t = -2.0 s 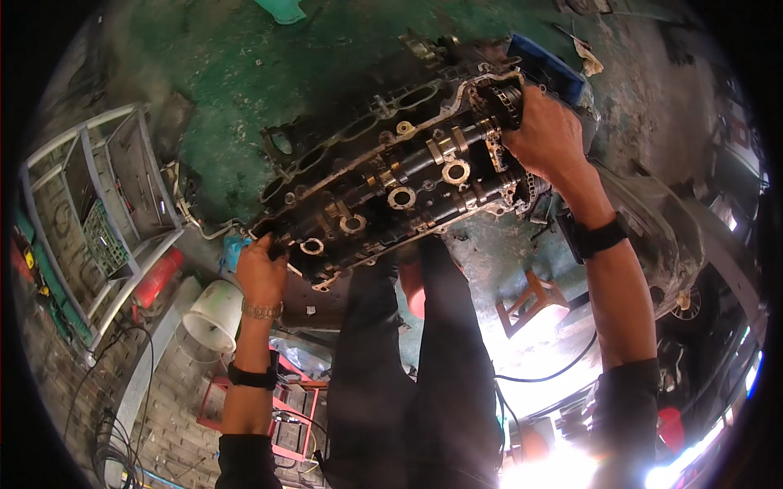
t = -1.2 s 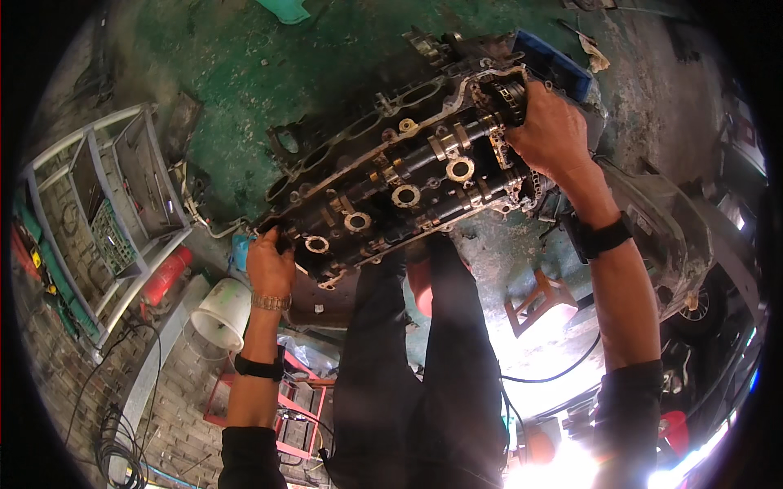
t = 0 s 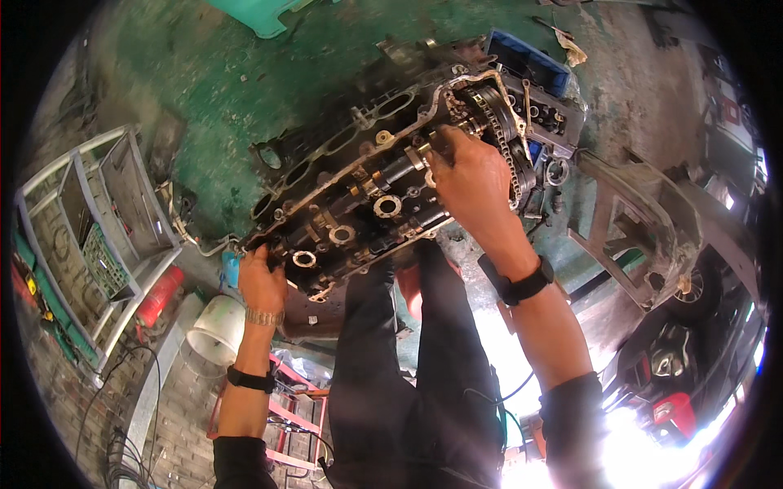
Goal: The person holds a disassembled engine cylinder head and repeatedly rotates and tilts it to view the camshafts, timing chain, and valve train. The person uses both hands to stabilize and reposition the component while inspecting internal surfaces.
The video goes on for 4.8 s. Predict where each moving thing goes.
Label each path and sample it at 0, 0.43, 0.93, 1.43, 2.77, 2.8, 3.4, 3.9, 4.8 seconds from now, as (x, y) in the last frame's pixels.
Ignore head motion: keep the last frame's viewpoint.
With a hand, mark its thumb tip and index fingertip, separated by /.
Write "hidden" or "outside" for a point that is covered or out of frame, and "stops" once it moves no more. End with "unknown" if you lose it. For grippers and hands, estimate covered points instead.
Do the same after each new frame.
engine cylinder head with camshafts and timing chain: (385, 191) (385, 190) (385, 190) (380, 187) (376, 175) (375, 174) (372, 176) (373, 177) (379, 178)
left hand: (278, 265)/(265, 246) (276, 262)/(264, 243) (275, 264)/(263, 248) (272, 270)/(260, 254) (344, 272)/(328, 258) (344, 271)/(330, 257) (336, 256)/(333, 249) (341, 267)/(335, 256) (343, 270)/(327, 260)
right hand: (434, 152)/(444, 132) (420, 140)/(433, 143) (435, 171)/(447, 144) (441, 238)/(446, 230) (419, 205)/(416, 218) (417, 205)/(414, 217) (417, 203)/(412, 211) (417, 211)/(416, 219) (412, 216)/(407, 213)

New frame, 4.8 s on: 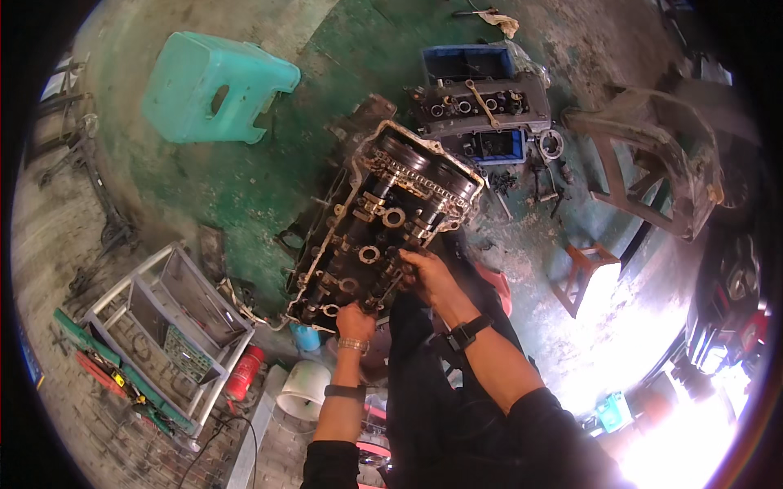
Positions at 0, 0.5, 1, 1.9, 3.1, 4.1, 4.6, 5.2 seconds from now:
right hand: (401, 252)/(398, 251) (400, 252)/(400, 254) (399, 253)/(403, 259) (455, 202)/(468, 164) (465, 188)/(461, 153) (465, 179)/(469, 153) (462, 182)/(466, 151) (458, 185)/(463, 155)

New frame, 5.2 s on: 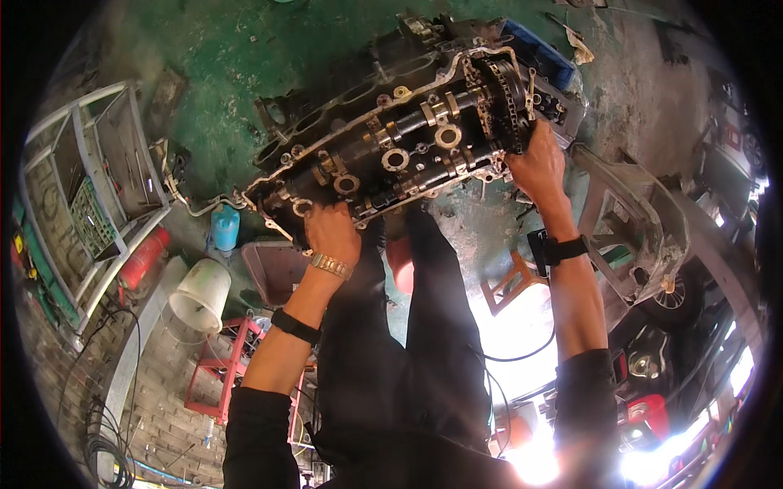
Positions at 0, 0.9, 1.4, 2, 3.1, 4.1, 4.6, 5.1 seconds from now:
engine cylinder head with camshafts and timing chain: (393, 144) (386, 145) (369, 144) (377, 143) (378, 146) (403, 133) stops
left hand: (342, 226)/(342, 215) (333, 225)/(328, 213) (319, 226)/(309, 207) (322, 226)/(306, 213) (323, 229)/(312, 215) (333, 224)/(318, 209) (340, 219)/(329, 198) (339, 220)/(327, 199)
right hand: (510, 145)/(530, 124) (500, 190)/(528, 175) (427, 203)/(434, 196) (411, 187)/(414, 183) (418, 196)/(424, 190) (504, 164)/(523, 136) (506, 150)/(526, 130) (505, 151)/(527, 131)

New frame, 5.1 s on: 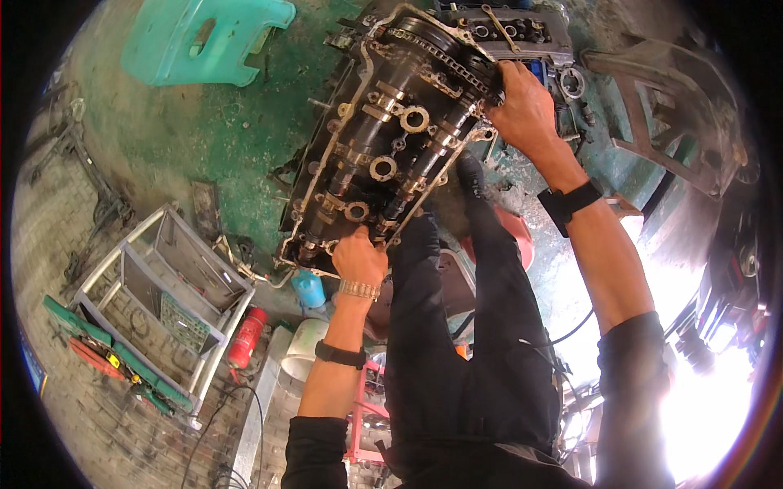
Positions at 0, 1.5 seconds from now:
left hand: (380, 245)/(362, 230) (356, 284)/(345, 278)

